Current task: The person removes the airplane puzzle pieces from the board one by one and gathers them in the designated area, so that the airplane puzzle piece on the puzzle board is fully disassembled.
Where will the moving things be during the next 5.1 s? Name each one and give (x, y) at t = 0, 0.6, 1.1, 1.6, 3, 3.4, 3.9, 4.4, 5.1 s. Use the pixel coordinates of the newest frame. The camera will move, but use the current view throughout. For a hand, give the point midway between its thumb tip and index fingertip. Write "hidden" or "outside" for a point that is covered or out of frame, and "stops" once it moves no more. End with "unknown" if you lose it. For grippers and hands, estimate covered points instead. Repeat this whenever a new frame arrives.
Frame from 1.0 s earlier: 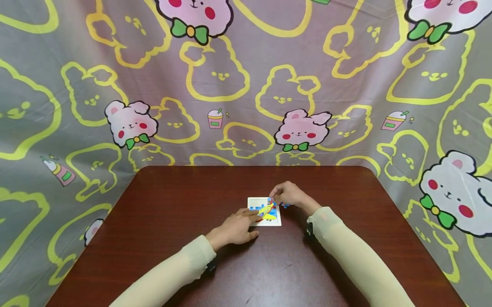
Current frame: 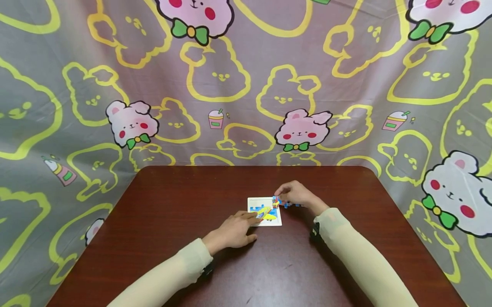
blue puzzle piece with red and yellow patch: (276, 202) (283, 201) (293, 200) (301, 199) (314, 201) stops
right hand: (277, 198) (283, 197) (293, 195) (302, 195) (314, 197) (314, 197) (312, 196) (304, 195) (289, 197)

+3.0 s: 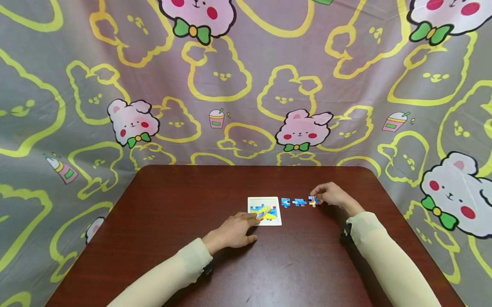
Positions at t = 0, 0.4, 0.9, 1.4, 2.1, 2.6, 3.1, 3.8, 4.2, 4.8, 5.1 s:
right hand: (314, 197) (314, 197) (312, 196) (304, 195) (289, 197) (282, 199) (273, 200) (263, 203) (259, 204) stops

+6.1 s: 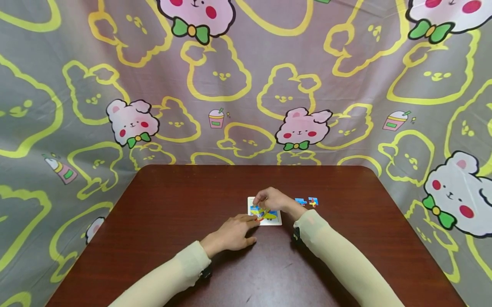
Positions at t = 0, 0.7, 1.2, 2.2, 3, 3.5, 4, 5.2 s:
blue puzzle piece with yellow lower edge: (255, 209) (255, 208) (255, 208) (259, 207) (269, 205) (278, 206) (285, 209) (287, 212)
right hand: (258, 207) (257, 206) (257, 207) (261, 205) (270, 202) (279, 203) (286, 205) (289, 208)

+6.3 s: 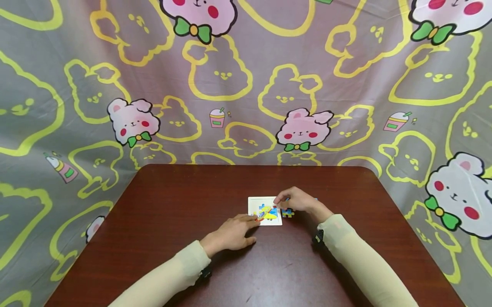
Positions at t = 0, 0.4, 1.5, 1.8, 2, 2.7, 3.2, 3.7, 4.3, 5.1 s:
yellow and blue cross-shaped puzzle piece: (264, 210) (264, 210) (264, 209) (263, 209) (263, 208) (263, 208) (263, 207) (268, 206) (278, 206) (292, 208)
right hand: (276, 206) (269, 204) (264, 205) (264, 205) (264, 206) (264, 205) (264, 205) (268, 202) (279, 201) (293, 203)

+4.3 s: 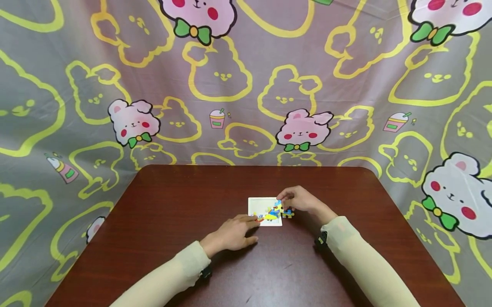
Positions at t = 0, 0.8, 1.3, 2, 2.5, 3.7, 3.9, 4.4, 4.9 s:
yellow and blue cross-shaped puzzle piece: (278, 206) (292, 209) (298, 211) (301, 212) (301, 215) stops
right hand: (279, 202) (293, 204) (300, 205) (303, 206) (301, 207) (281, 205) (278, 206) (273, 208) (272, 208)

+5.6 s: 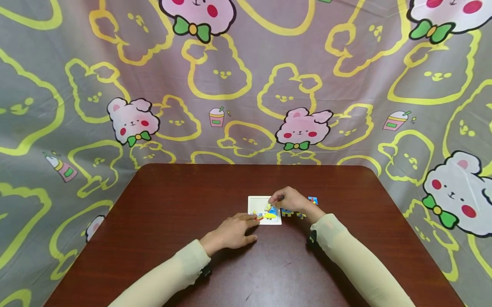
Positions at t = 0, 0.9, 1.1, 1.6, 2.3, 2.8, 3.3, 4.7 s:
mostly blue puzzle piece with yellow corner: (273, 210) (272, 209) (272, 209) (273, 209) (277, 209) (283, 208) (288, 209) (314, 213)
right hand: (271, 206) (272, 206) (272, 206) (272, 204) (278, 205) (285, 204) (290, 205) (315, 208)

